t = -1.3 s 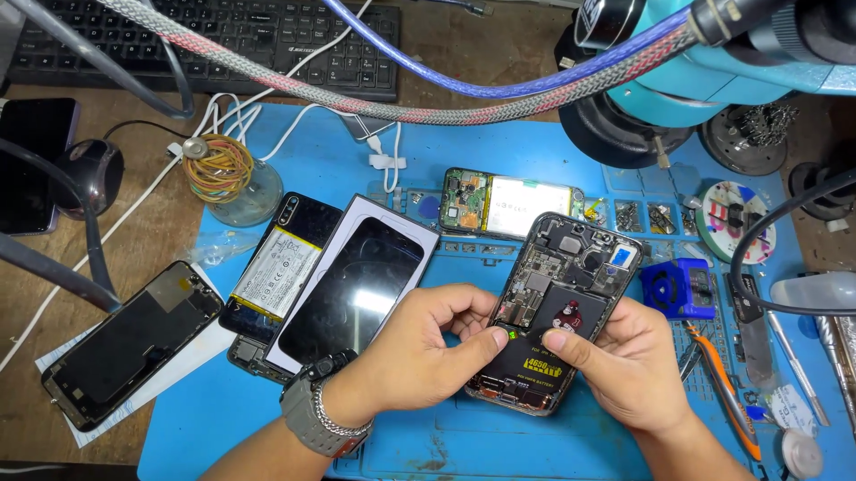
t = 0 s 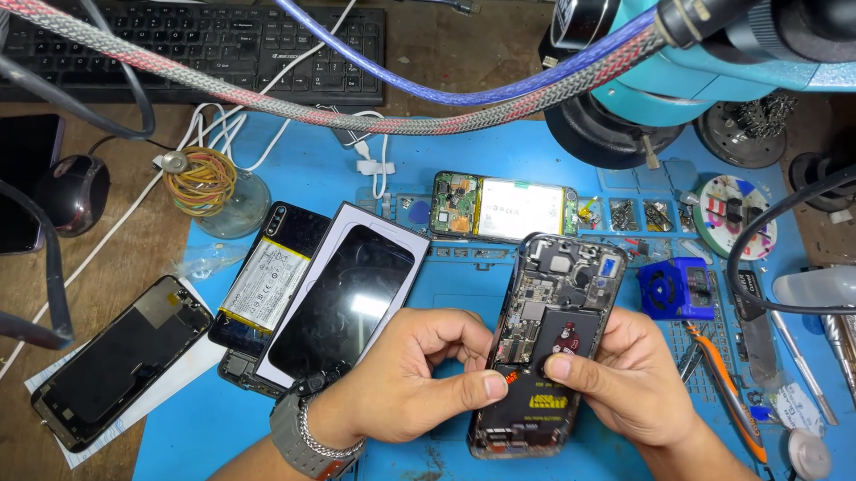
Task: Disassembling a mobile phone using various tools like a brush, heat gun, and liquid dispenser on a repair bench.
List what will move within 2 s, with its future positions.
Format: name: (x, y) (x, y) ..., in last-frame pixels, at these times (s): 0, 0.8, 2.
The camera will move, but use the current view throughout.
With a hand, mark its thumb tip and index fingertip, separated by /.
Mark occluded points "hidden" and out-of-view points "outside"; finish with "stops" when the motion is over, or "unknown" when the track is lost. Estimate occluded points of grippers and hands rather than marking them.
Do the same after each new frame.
opened phone with exposed logic board and black battery: (548, 345) (557, 365) (552, 369)
left hand: (501, 383)/(490, 371) (508, 420)/(498, 405) (504, 423)/(491, 408)
right hand: (553, 363)/(536, 342) (565, 390)/(546, 362) (563, 387)/(534, 355)

